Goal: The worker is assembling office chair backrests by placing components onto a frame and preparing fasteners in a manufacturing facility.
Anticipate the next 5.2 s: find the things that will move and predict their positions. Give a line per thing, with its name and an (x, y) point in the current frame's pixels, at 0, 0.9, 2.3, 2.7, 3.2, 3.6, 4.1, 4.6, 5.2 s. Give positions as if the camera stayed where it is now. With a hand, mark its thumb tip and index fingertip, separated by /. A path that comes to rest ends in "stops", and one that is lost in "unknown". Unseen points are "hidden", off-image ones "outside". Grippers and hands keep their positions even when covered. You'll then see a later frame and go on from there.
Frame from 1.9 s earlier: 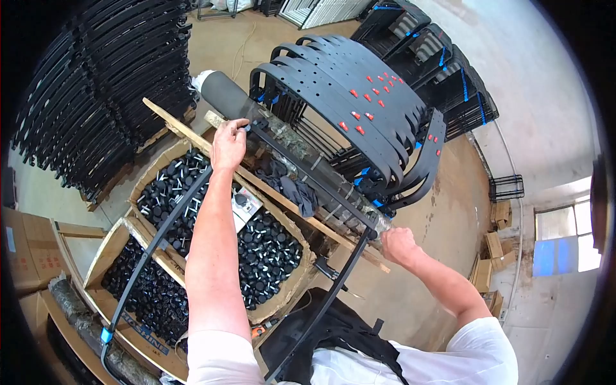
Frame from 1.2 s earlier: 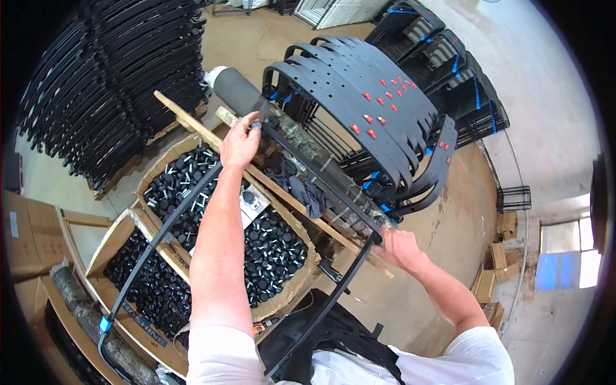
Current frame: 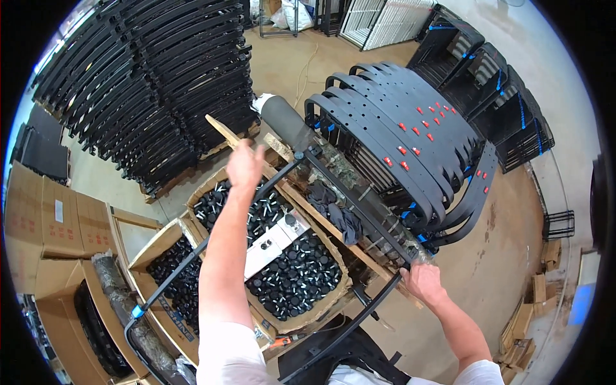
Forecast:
black round-headed threaded foot: hidden hidden (265, 332) (277, 381) (300, 362) (300, 359) (300, 362) hidden hidden
black round-headed threaded foot: hidden hidden (268, 322) (311, 327) (331, 341) (326, 326) (285, 286) (194, 238) hidden
left hand: (264, 148)/(247, 142) (224, 200)/(222, 189) (279, 330)/(270, 319) (261, 375)/(276, 377) (303, 368)/(297, 357) (304, 364)/(299, 353) (305, 365)/(301, 356) (306, 367)/(302, 359) (315, 363)/(310, 356)
right hand: (403, 272)/(416, 270) (410, 270)/(420, 270) (269, 329)/(264, 316) (308, 322)/(306, 320) (331, 348)/(330, 336) (328, 335)/(323, 322) (289, 297)/(280, 284) (201, 242)/(191, 238) (186, 252)/(187, 238)

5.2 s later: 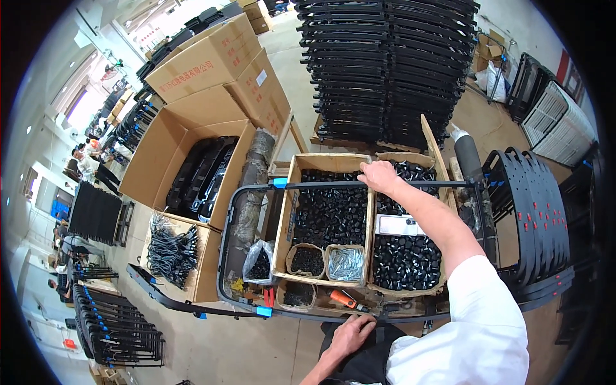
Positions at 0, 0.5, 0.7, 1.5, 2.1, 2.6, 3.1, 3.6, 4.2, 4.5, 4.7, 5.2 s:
left hand: (373, 326)/(371, 321) (369, 331)/(373, 318) (372, 328)/(374, 317) (373, 325)/(375, 314) (366, 325)/(371, 312) (377, 320)/(372, 304) (367, 320)/(372, 309) (373, 321)/(367, 308) (372, 319)/(372, 304) (377, 321)/(366, 305) (377, 320)/(365, 306) (377, 319)/(370, 310)
right hand: (361, 179)/(367, 173) (366, 180)/(374, 176) (362, 177)/(373, 173) (367, 177)/(373, 168) (360, 175)/(372, 170) (369, 173)/(375, 159) (370, 176)/(374, 163) (365, 172)/(369, 156) (370, 179)/(374, 167) (378, 182)/(378, 169) (372, 175)/(375, 168) (363, 174)/(371, 163)

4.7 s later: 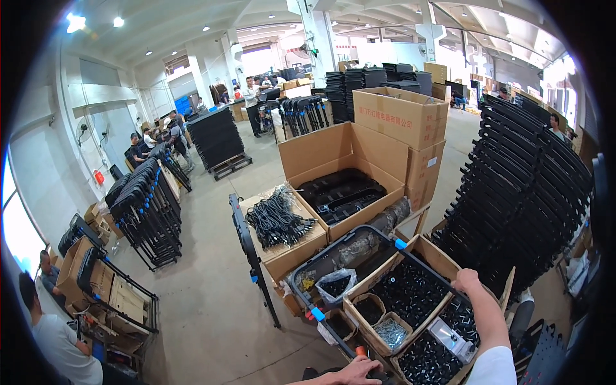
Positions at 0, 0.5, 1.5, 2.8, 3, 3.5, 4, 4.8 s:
black tubular metal frame with blue clips: (397, 316) (397, 316) (397, 316) (397, 316) (397, 316) (397, 316) (397, 316) (382, 307)
left hand: (379, 384)/(380, 370) (379, 384)/(379, 375) (381, 384)/(382, 376) (380, 384)/(382, 376) (381, 383)/(381, 374) (379, 384)/(387, 376) (367, 358)/(380, 343) (314, 277)/(316, 267)
right hand: (456, 286)/(461, 283) (452, 281)/(461, 277) (465, 290)/(466, 286) (454, 288)/(458, 279) (453, 286)/(461, 280) (453, 283)/(461, 278) (405, 347)/(408, 339) (391, 375)/outside

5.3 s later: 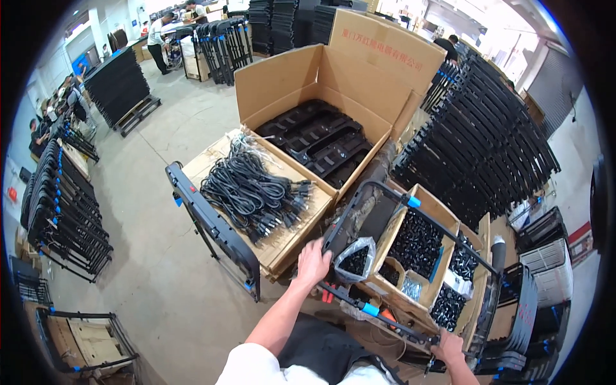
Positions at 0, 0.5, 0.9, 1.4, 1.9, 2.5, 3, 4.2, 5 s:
black power cord: hidden (233, 186) (225, 183) (222, 106) (369, 244) (378, 298) (374, 299) (396, 307) (344, 336)
left hand: (326, 254)/(320, 239) (245, 179)/(232, 187) (228, 183)/(226, 188) (232, 105)/(231, 106) (382, 264)/(381, 249) (369, 317)/(369, 315) (359, 311)/(359, 323) (333, 305)/(335, 287) (345, 327)/(343, 324)
right hand: (430, 352)/(441, 344) (435, 352)/(441, 345) (437, 343)/(440, 342) (438, 347)/(439, 347) (426, 341)/(434, 327) (419, 294)/(400, 295) (420, 248)/(412, 249) (409, 313)/(395, 313) (347, 335)/(339, 334)

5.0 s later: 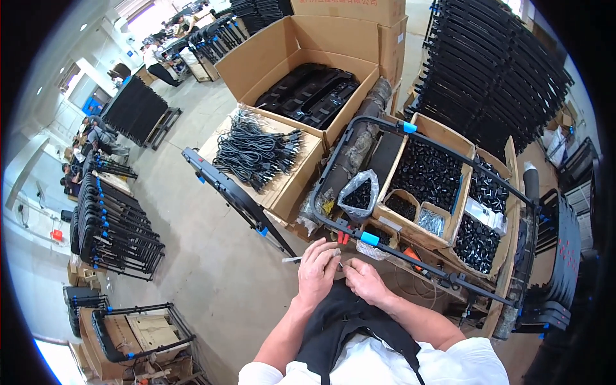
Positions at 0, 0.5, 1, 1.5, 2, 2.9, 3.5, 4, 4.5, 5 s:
black power cord: (342, 268) (340, 257) (337, 261) (334, 260) (329, 259) (329, 259) (320, 249) (327, 241) (330, 234) (332, 215)
left hand: (336, 254)/(335, 252) (332, 235)/(338, 239) (333, 236)/(336, 245) (334, 235)/(336, 243) (334, 234)/(340, 243) (325, 270)/(328, 271) (312, 261)/(314, 273) (316, 262)/(319, 266) (326, 243)/(330, 249) (327, 239)/(329, 241)
right hand: (348, 268)/(342, 269) (344, 266)/(344, 267) (339, 269)/(340, 275) (333, 266)/(331, 272) (330, 266)/(327, 269) (331, 246)/(329, 253) (338, 218)/(340, 226) (369, 192)/(362, 196) (348, 187)/(349, 193) (332, 185)/(334, 191)

